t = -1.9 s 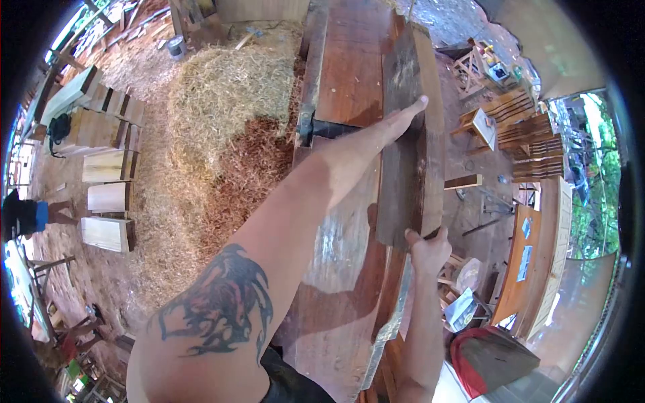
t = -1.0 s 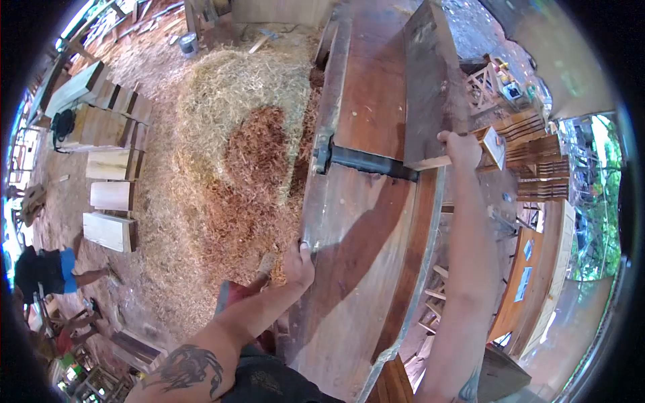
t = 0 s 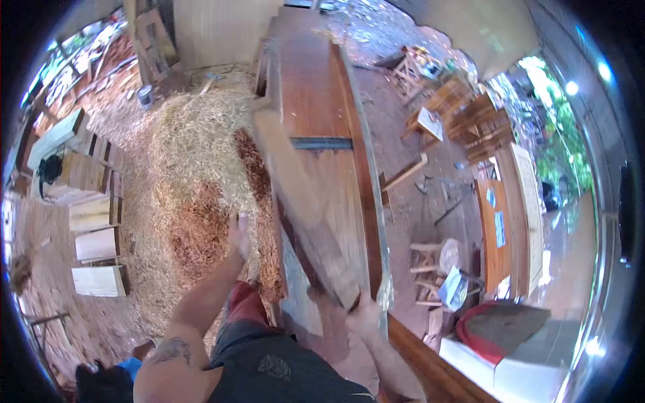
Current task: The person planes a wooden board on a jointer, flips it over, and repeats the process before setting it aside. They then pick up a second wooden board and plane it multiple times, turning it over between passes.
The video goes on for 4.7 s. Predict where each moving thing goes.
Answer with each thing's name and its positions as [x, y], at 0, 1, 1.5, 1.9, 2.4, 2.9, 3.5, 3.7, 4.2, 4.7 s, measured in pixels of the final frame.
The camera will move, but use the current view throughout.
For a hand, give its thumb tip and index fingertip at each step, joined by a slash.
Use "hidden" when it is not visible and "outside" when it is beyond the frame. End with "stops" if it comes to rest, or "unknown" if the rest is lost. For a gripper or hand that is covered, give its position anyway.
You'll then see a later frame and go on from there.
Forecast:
thick wooden board with one pale planed face: [307, 212] [382, 327] [382, 271] [375, 211] [364, 148] [349, 99] [340, 72] [334, 64] [306, 112] [306, 329]
left hand: [245, 216]/[238, 213] [396, 336]/[367, 313] [394, 270]/[366, 249] [387, 201]/[369, 192] [373, 125]/[354, 126] [314, 116]/[301, 105] [280, 208]/[274, 210] [281, 209]/[273, 211] [278, 210]/[270, 213] [283, 302]/[283, 303]
right hand: [340, 307]/[359, 288] [379, 399]/[395, 390] [382, 354]/[401, 343] [383, 300]/[401, 294] [377, 222]/[395, 211] [363, 146]/[382, 143] [353, 96]/[369, 95] [346, 89]/[359, 92] [320, 167]/[344, 154] [351, 399]/[365, 384]

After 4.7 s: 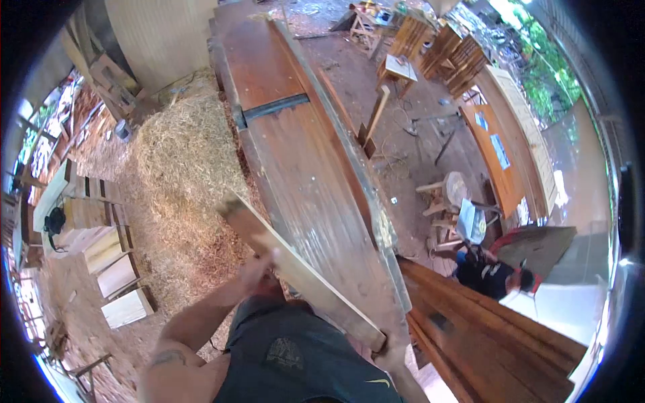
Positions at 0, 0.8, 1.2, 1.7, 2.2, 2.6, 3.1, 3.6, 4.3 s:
thick wooden board with one pale planed face: [302, 277] [384, 263] [366, 203] [336, 125] [313, 86] [294, 60] [279, 42] [249, 41] [242, 32]
left hand: [272, 253]/[276, 257] [404, 273]/[370, 257] [378, 196]/[352, 184] [341, 113]/[326, 111] [314, 68]/[307, 75] [285, 34]/[283, 45] [217, 196]/[212, 199] [220, 314]/[220, 319] [228, 267]/[228, 272]
right hand: [372, 348]/[382, 328] [404, 343]/[421, 329] [393, 289]/[412, 270] [365, 206]/[380, 186] [335, 142]/[350, 124] [313, 94]/[327, 84] [291, 56]/[308, 49] [260, 60]/[275, 55] outside/[261, 1]

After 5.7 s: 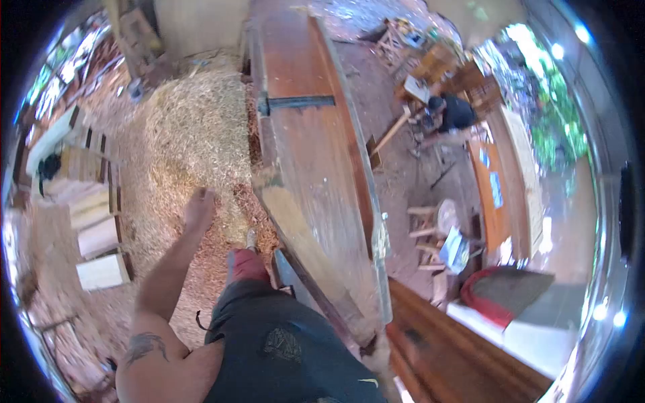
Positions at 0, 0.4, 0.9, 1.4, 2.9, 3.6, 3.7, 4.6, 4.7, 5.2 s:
thick wooden board with one pale planed face: [314, 262] [342, 314] [352, 332] [348, 325] [358, 291] [344, 246] [343, 239] [334, 169] [324, 172] [332, 165]
left hand: [209, 189]/[207, 193] [311, 223]/[287, 216] [324, 278]/[317, 269] [331, 280]/[331, 258] [368, 243]/[363, 223] [361, 209]/[356, 187] [360, 203]/[355, 182] [345, 128]/[340, 110] unknown
right hand: [362, 340]/[372, 324] [391, 367]/[377, 366] [359, 398]/[357, 395] [350, 381]/[347, 383] [365, 350]/[361, 352] [360, 325]/[351, 332] [362, 320]/[352, 328] [350, 254]/[339, 268] stops

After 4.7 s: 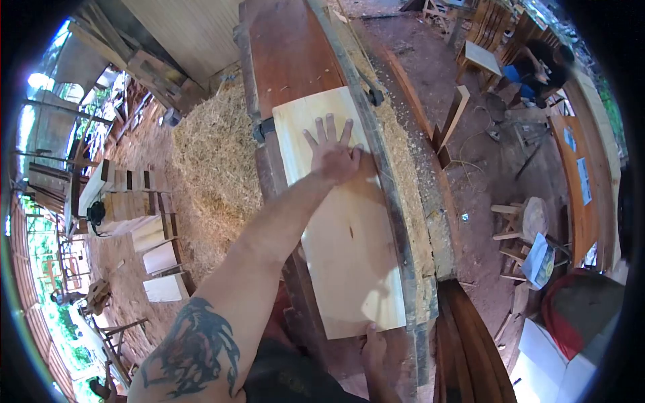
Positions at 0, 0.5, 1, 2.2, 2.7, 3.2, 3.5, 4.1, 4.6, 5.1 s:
thick wooden board with one pale planed face: [345, 212] [345, 209] [345, 207] [342, 191] [340, 183] [332, 174] [328, 158] [315, 110] [296, 77] [284, 68]
right hand: [372, 323]/[359, 339] [372, 321]/[360, 337] [370, 319]/[359, 336] [368, 304]/[354, 322] [357, 311]/[358, 313] [339, 277]/[350, 257] [335, 256]/[345, 235] [314, 187]/[329, 168] [302, 139]/[314, 121] [295, 111]/[303, 94]

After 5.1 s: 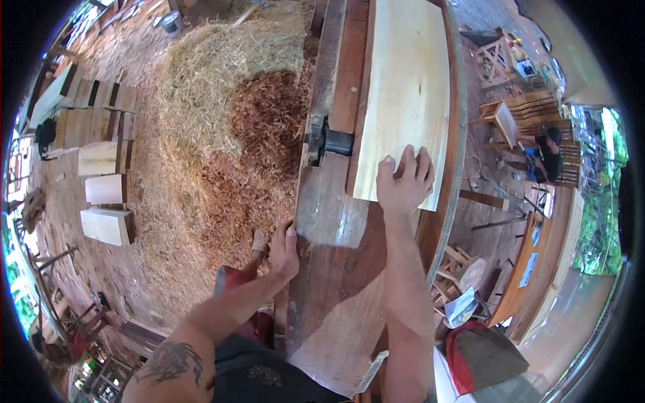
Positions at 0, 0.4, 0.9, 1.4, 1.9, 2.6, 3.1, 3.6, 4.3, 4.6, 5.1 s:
thick wooden board with one pale planed face: [408, 96] [407, 84] [406, 73] [404, 67] [406, 62] [385, 32] [354, 12] [365, 3] [410, 18] [384, 40] [312, 299]
left hand: [288, 229]/[291, 221] [290, 231]/[292, 223] [290, 232]/[292, 224] [290, 232]/[291, 225] [290, 232]/[291, 225] [292, 231]/[290, 224] [296, 232]/[292, 225] [296, 232]/[292, 225] [294, 230]/[289, 223] [294, 230]/[292, 225] [199, 250]/[200, 236]
right hand: [389, 160]/[410, 147] [391, 148]/[411, 135] [393, 133]/[412, 121] [394, 123]/[413, 112] [395, 115]/[413, 106] [368, 60]/[392, 55] [277, 56]/[312, 24] [294, 52]/[330, 16] [411, 64]/[427, 60] [386, 110]/[425, 103] [329, 399]/[353, 387]

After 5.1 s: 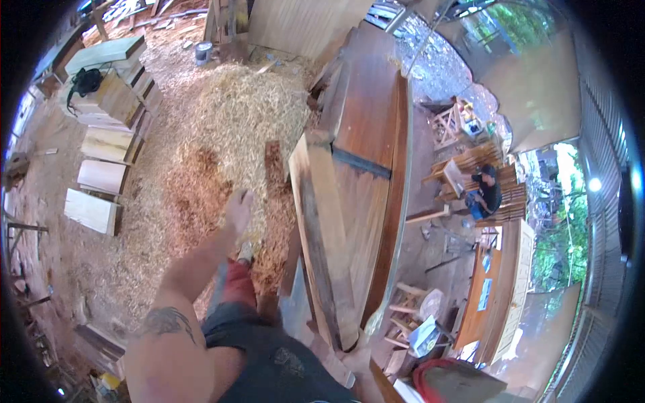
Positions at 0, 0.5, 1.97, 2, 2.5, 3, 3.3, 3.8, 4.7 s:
thick wooden board with one pale planed face: [324, 242] [322, 365] [323, 351] [324, 352] [317, 348] [315, 353] [312, 351] stops
left hand: [251, 194]/[247, 191] [341, 295]/[331, 281] [341, 272]/[341, 282] [334, 266]/[338, 283] [395, 322]/[399, 303] [374, 311]/[381, 297] [372, 302]/[377, 294] [380, 295]/[381, 292] [369, 332]/[383, 315]
right hand: [338, 346]/[359, 327] outside outside outside outside outside outside outside outside

